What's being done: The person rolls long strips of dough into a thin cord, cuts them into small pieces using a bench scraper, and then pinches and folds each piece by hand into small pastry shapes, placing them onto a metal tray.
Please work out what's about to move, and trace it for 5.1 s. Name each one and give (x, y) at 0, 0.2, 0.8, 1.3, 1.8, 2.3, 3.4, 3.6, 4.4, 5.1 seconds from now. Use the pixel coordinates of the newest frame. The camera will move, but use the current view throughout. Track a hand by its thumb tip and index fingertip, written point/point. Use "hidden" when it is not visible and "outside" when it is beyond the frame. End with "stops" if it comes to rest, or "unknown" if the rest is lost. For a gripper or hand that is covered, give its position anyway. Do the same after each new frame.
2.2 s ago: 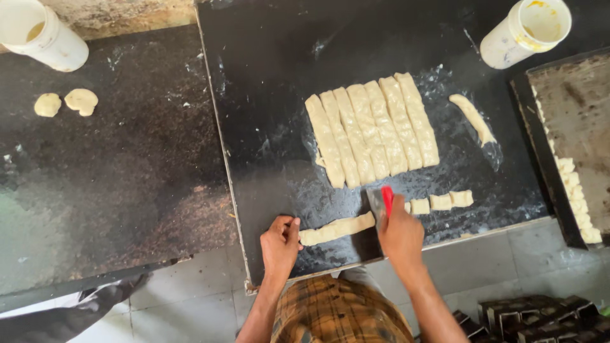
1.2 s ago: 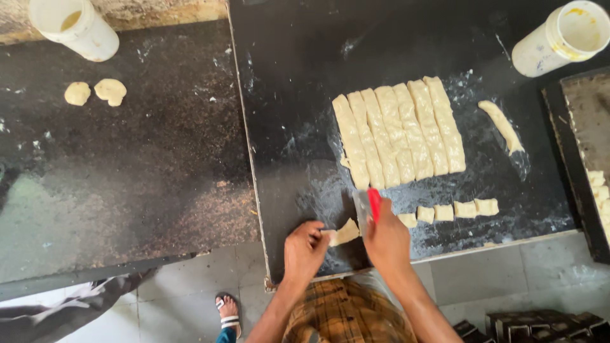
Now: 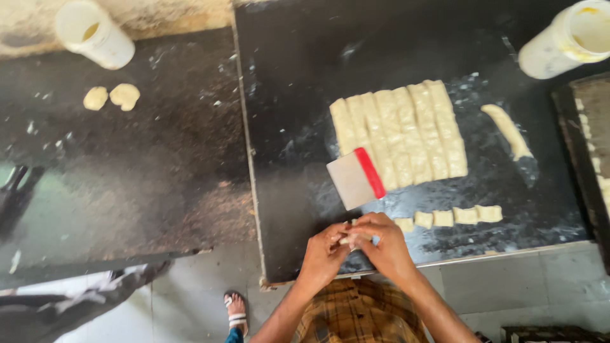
small dough piece: (347, 239) (368, 243) (447, 232) (492, 214) (472, 234) (480, 249) (593, 264) (603, 244) hidden hidden
small dough piece: (489, 213) (489, 213) (489, 213) (489, 213) (489, 213) (489, 213) (489, 213) (489, 213) (489, 213) (475, 215)
thin curved dough strip: (508, 131) (508, 131) (518, 140) (513, 135) stops
left hand: (352, 246)/(350, 229) (369, 243)/(371, 233) (447, 231)/(444, 222) (489, 213)/(488, 200) (479, 234)/(477, 217) (479, 251)/(489, 244) (587, 263)/(591, 253) outside/(592, 217) (527, 216)/(514, 205) (488, 224)/(481, 211)
right hand: (353, 243)/(352, 232) (406, 230)/(406, 215) (519, 177)/(517, 175) (512, 216)/(507, 206) (483, 235)/(480, 224) (492, 249)/(479, 219) outside/(573, 222) (601, 249)/(590, 225) outside (492, 224)/(491, 209)

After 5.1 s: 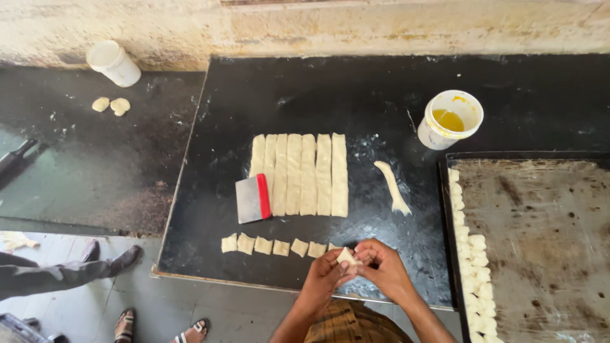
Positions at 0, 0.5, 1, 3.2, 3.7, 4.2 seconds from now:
small dough piece: (347, 257) (325, 251) hidden hidden hidden hidden
left hand: (345, 263)/(348, 252) (328, 248)/(333, 239) (342, 220)/(346, 210) unknown
right hand: (356, 267)/(357, 252) (401, 206)/(399, 201) (388, 205)/(388, 195) unknown

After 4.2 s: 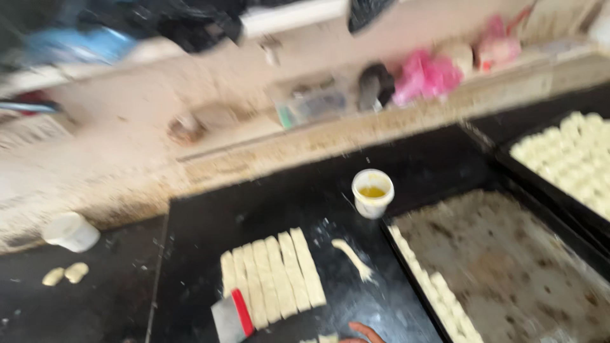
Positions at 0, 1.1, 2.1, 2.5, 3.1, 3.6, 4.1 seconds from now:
small dough piece: hidden outside outside outside (316, 328) (309, 330) (288, 339)
left hand: (357, 322)/(364, 313) outside/(314, 340) (163, 307)/(164, 297) outside (317, 325)/(313, 318) (310, 334)/(313, 319) (286, 341)/(293, 330)
right hand: outside/(347, 323) (418, 270)/(414, 261) outside/(322, 339) (347, 323)/(346, 318) (360, 299)/(352, 289) (315, 333)/(308, 324) outside/(283, 334)

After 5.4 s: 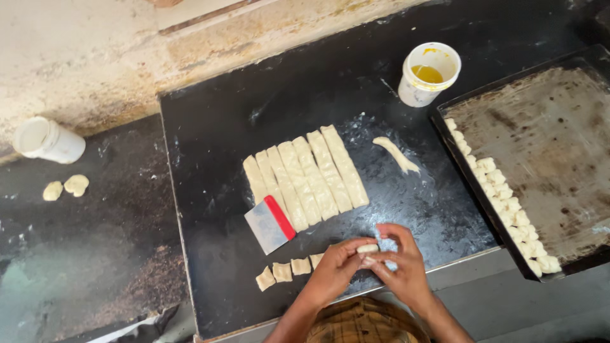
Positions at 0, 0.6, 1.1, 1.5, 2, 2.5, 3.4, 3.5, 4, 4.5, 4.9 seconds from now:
small dough piece: (368, 251) (437, 231) (485, 150) hidden hidden hidden hidden hidden hidden hidden hidden
small dough piece: (353, 250) (353, 250) (353, 250) (353, 250) (361, 249) (360, 250) (376, 224) (374, 229) (363, 250) (357, 264) (369, 257)
left hand: (366, 256)/(376, 244) (418, 229)/(421, 218) (414, 226)/(415, 222) (322, 232)/(323, 225) (347, 252)/(345, 241) (360, 246)/(361, 240) (374, 222)/(377, 214) (369, 228)/(372, 215) (361, 246)/(362, 233) (349, 263)/(359, 255) (366, 264)/(364, 251)
right hand: (369, 261)/(367, 250) (444, 232)/(435, 222) (486, 152)/(480, 147) (435, 181)/(432, 177) (362, 251)/(361, 240) (404, 158)/(402, 154) (386, 224)/(379, 215) (382, 227)/(374, 219) (366, 247)/(360, 240) (356, 256)/(355, 227) (375, 253)/(371, 245)

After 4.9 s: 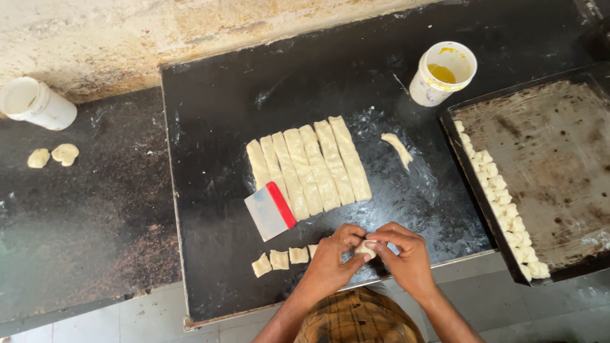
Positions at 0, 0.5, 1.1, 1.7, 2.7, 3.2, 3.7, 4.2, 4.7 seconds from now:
small dough piece: (366, 250) (406, 239) (474, 158) hidden hidden hidden hidden hidden hidden
small dough piece: (314, 251) (314, 251) (314, 251) hidden (341, 249) (338, 245) (357, 226) (366, 241) (358, 250)
thin curved dough strip: (399, 149) (399, 149) (399, 149) (399, 149) (399, 149) (389, 140) stops
left hand: (368, 255)/(366, 243) (407, 237)/(417, 229) (447, 206)/(438, 200) (336, 229)/(341, 222) (341, 245)/(340, 240) (342, 238)/(342, 232) (360, 220)/(360, 214) (365, 240)/(367, 216) (348, 248)/(361, 242)
right hand: (375, 246)/(371, 237) (416, 246)/(420, 225) (489, 158)/(486, 146) (450, 162)/(448, 154) (400, 199)/(397, 195) (396, 161)/(395, 157) (392, 223)/(389, 204) (381, 242)/(376, 228) (358, 266)/(357, 253)

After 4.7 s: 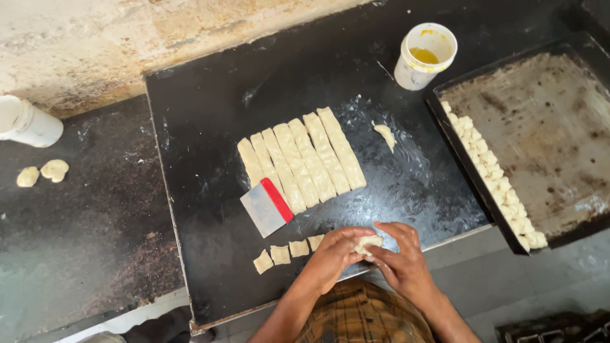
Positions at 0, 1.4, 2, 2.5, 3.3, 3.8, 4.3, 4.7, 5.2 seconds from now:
small dough piece: (368, 245) (513, 200) (470, 104) hidden hidden hidden hidden hidden hidden
small dough piece: (316, 242) (316, 242) (316, 242) (316, 242) (335, 246) (347, 235) (376, 176) (406, 156) hidden
left hand: (358, 243)/(370, 236) (481, 205)/(483, 194) (432, 201)/(424, 192) (371, 218)/(370, 208) (331, 248)/(332, 238) (349, 238)/(345, 227) (389, 183)/(381, 166) (409, 161)/(404, 143) (380, 193)/(383, 183)
right hand: (370, 260)/(368, 247) (506, 192)/(471, 182) (461, 109)/(458, 102) (472, 110)/(468, 104) (341, 248)/(340, 238) (385, 141)/(383, 140) (405, 159)/(398, 162) (439, 160)/(438, 149) (384, 196)/(379, 191)

